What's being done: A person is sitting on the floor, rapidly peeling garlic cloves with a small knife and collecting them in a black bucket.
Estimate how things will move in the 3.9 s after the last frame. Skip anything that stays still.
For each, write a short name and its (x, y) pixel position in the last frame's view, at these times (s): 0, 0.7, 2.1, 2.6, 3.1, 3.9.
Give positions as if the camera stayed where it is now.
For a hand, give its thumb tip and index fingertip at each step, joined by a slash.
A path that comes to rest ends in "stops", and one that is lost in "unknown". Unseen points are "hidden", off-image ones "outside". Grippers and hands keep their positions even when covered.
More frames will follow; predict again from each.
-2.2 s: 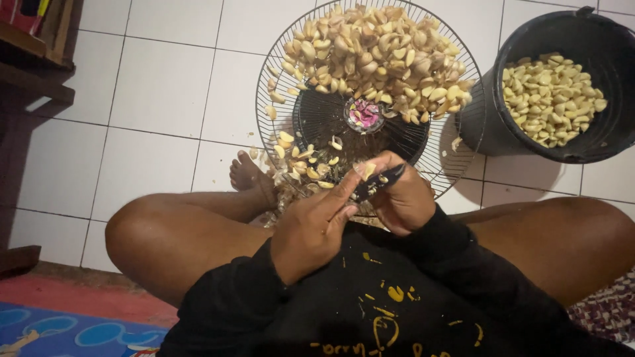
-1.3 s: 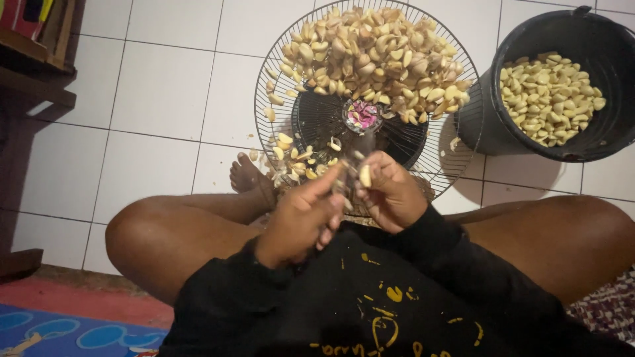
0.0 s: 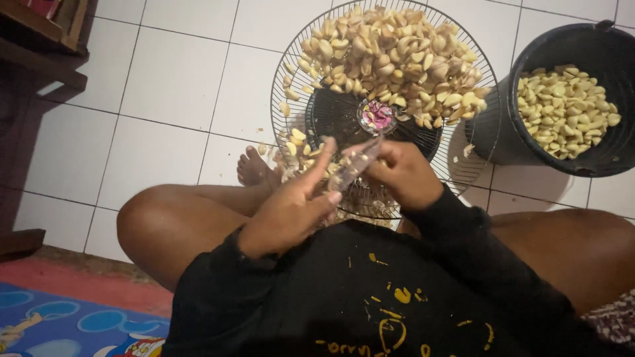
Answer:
small knife: (349, 171) (369, 191) (318, 146) (325, 156) (321, 192) (371, 182)
handful of garlic cloves: hidden (370, 166) (352, 155) (363, 161) (364, 162) (365, 166)
left hand: (335, 194)/(324, 140) (349, 212)/(351, 155) (317, 171)/(307, 128) (335, 192)/(319, 149) (307, 218)/(300, 172) (353, 210)/(359, 161)
right hand: (356, 162)/(353, 162) (377, 165)/(366, 150) (340, 158)/(338, 153) (344, 172)/(346, 171) (340, 169)/(336, 151) (376, 159)/(362, 163)

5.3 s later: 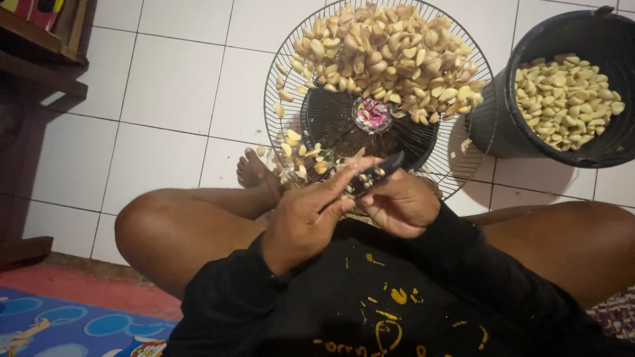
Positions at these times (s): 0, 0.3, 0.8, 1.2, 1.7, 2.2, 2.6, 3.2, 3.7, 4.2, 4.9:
small knife: (369, 178) (344, 179) (367, 184) (350, 174) (338, 161) (310, 153) (314, 201) (366, 185) (341, 171) (371, 179) (357, 180)
handful of garlic cloves: hidden (372, 176) (356, 166) (370, 173) (364, 176) (362, 175) (360, 174) (358, 172) (363, 174) (360, 162) (386, 177)
pale garlic clove: hidden hidden hidden hidden hidden (340, 128) (361, 109) stops
left hand: (353, 205)/(356, 164) (337, 193)/(340, 152) (351, 213)/(348, 155) (345, 209)/(339, 147) (330, 191)/(331, 147) (303, 182)/(311, 136) (291, 226)/(293, 182) (346, 213)/(353, 167) (343, 203)/(339, 149) (355, 205)/(361, 171) (346, 208)/(347, 154)
right hand: (364, 175)/(355, 167) (359, 179)/(357, 170) (366, 173)/(357, 158) (366, 177)/(363, 162) (377, 166)/(364, 151) (350, 149)/(356, 162) (337, 181)/(334, 174) (368, 166)/(354, 168) (367, 169)/(360, 166) (364, 170)/(357, 159) (363, 184)/(368, 172)

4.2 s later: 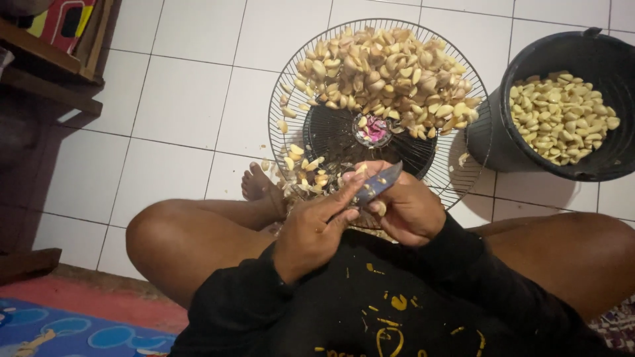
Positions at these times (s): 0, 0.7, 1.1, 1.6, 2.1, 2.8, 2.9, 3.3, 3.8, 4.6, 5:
small knife: (371, 188) (358, 190) (356, 185) (325, 184) (368, 200) (351, 179) (319, 157) (366, 188) (316, 222) (276, 156) (281, 148)
handful of garlic cloves: (361, 172) (387, 186) (369, 186) (367, 178) (371, 184) (380, 179) (376, 178) (397, 183) hidden hidden (333, 157)
left hand: (356, 214)/(361, 180) (347, 217)/(348, 164) (339, 219)/(346, 179) (325, 209)/(323, 152) (351, 225)/(360, 178) (338, 207)/(348, 165) (322, 194)/(326, 148) (347, 216)/(357, 175) (307, 240)/(287, 231) (286, 177)/(259, 135) (279, 171)/(252, 128)
right hand: (365, 179)/(358, 169) (364, 193)/(369, 182) (371, 183)/(368, 175) (378, 175)/(368, 168) (377, 179)/(367, 186) (367, 184)/(363, 170) (371, 184)/(363, 167) (375, 194)/(391, 112) (396, 108)/(394, 109) (344, 146)/(339, 142) (322, 167)/(326, 164)

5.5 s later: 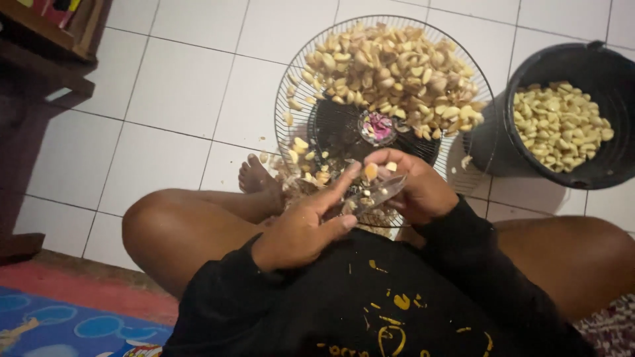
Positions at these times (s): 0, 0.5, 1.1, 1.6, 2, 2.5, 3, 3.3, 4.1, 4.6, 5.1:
small knife: (369, 196) (383, 200) (373, 185) (360, 186) (384, 191) (378, 189) (368, 180) (351, 172) (354, 180) (321, 233) (297, 194)
handful of garlic cloves: (380, 170) (388, 182) (368, 180) (374, 190) (382, 176) (380, 175) (384, 192) (386, 187) (394, 196) (401, 173) hidden
left hand: (353, 217)/(354, 160) (363, 227)/(371, 182) (366, 209)/(353, 154) (353, 202)/(353, 163) (370, 217)/(371, 172) (364, 214)/(366, 172) (358, 207)/(360, 173) (351, 196)/(346, 155) (345, 206)/(348, 162) (309, 258)/(304, 221) (291, 218)/(276, 157)
right hand: (376, 169)/(366, 162) (382, 185)/(374, 179) (376, 190)/(365, 175) (382, 193)/(367, 174) (381, 192)/(369, 173) (375, 193)/(372, 178) (383, 182)/(360, 170) (375, 196)/(368, 180) (395, 202)/(380, 185) (403, 144)/(397, 150) (330, 179)/(328, 169)

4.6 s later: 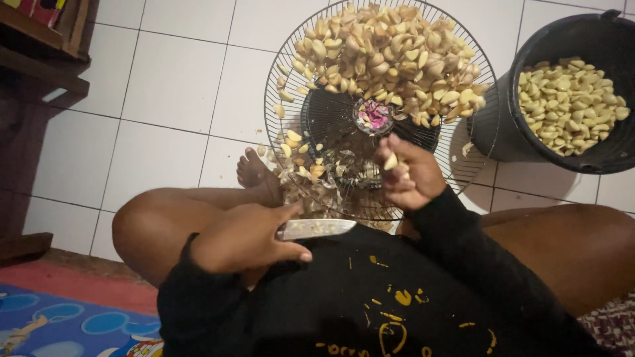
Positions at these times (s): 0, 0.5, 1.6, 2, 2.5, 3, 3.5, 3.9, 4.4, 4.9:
small knife: (314, 228) (288, 189) (343, 202) (380, 188) (377, 186) (361, 170) (356, 168) (314, 144) (368, 179) (367, 171)
handful of garlic cloves: (395, 165) hidden (388, 172) (391, 179) (404, 186) (374, 173) (381, 169) (374, 173) (392, 180) (382, 172)
left hand: (302, 254)/(297, 217) (282, 215)/(265, 152) (330, 219)/(312, 158) (354, 220)/(362, 166) (358, 216)/(365, 171) (348, 202)/(355, 162) (348, 195)/(352, 159) (321, 178)/(328, 133) (352, 211)/(366, 166) (353, 202)/(355, 160)
right hand: (396, 135)/(390, 141) (324, 173)/(322, 163) (365, 188)/(370, 163) (366, 190)/(372, 167) (370, 186)/(372, 171) (368, 173)/(367, 169) (366, 166)/(370, 152) (382, 171)/(368, 156) (376, 181)/(381, 177) (379, 164)/(367, 162)

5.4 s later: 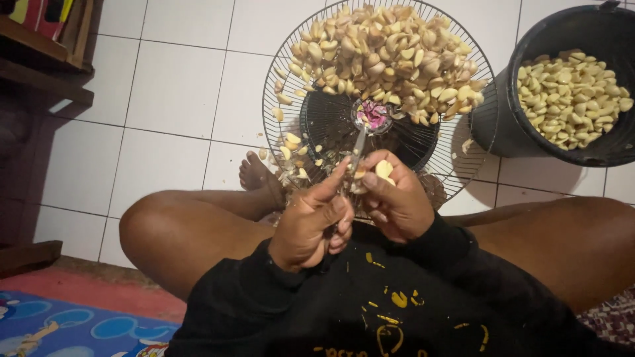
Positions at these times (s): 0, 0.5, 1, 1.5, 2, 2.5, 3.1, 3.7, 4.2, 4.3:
small knife: (353, 164) (367, 183) (361, 174) (374, 187) (364, 171) (368, 161) (312, 228) hidden hidden hidden
handful of garlic cloves: (381, 173) (387, 173) (386, 172) (389, 166) (384, 170) (391, 173) (417, 155) (385, 163) (390, 173) (392, 171)
left hand: (344, 200)/(346, 158) (357, 216)/(355, 163) (350, 206)/(354, 167) (357, 219)/(362, 172) (350, 204)/(360, 167) (356, 204)/(362, 174) (298, 252)/(290, 226) (574, 296)/(564, 267) unknown
right hand: (370, 174)/(366, 164) (368, 174)/(366, 172) (371, 175)/(376, 167) (383, 172)/(373, 170) (377, 175)/(373, 166) (393, 157)/(389, 156) (422, 140)/(415, 136) (379, 162)/(374, 160) (388, 150)/(384, 152) (389, 145)/(385, 150)

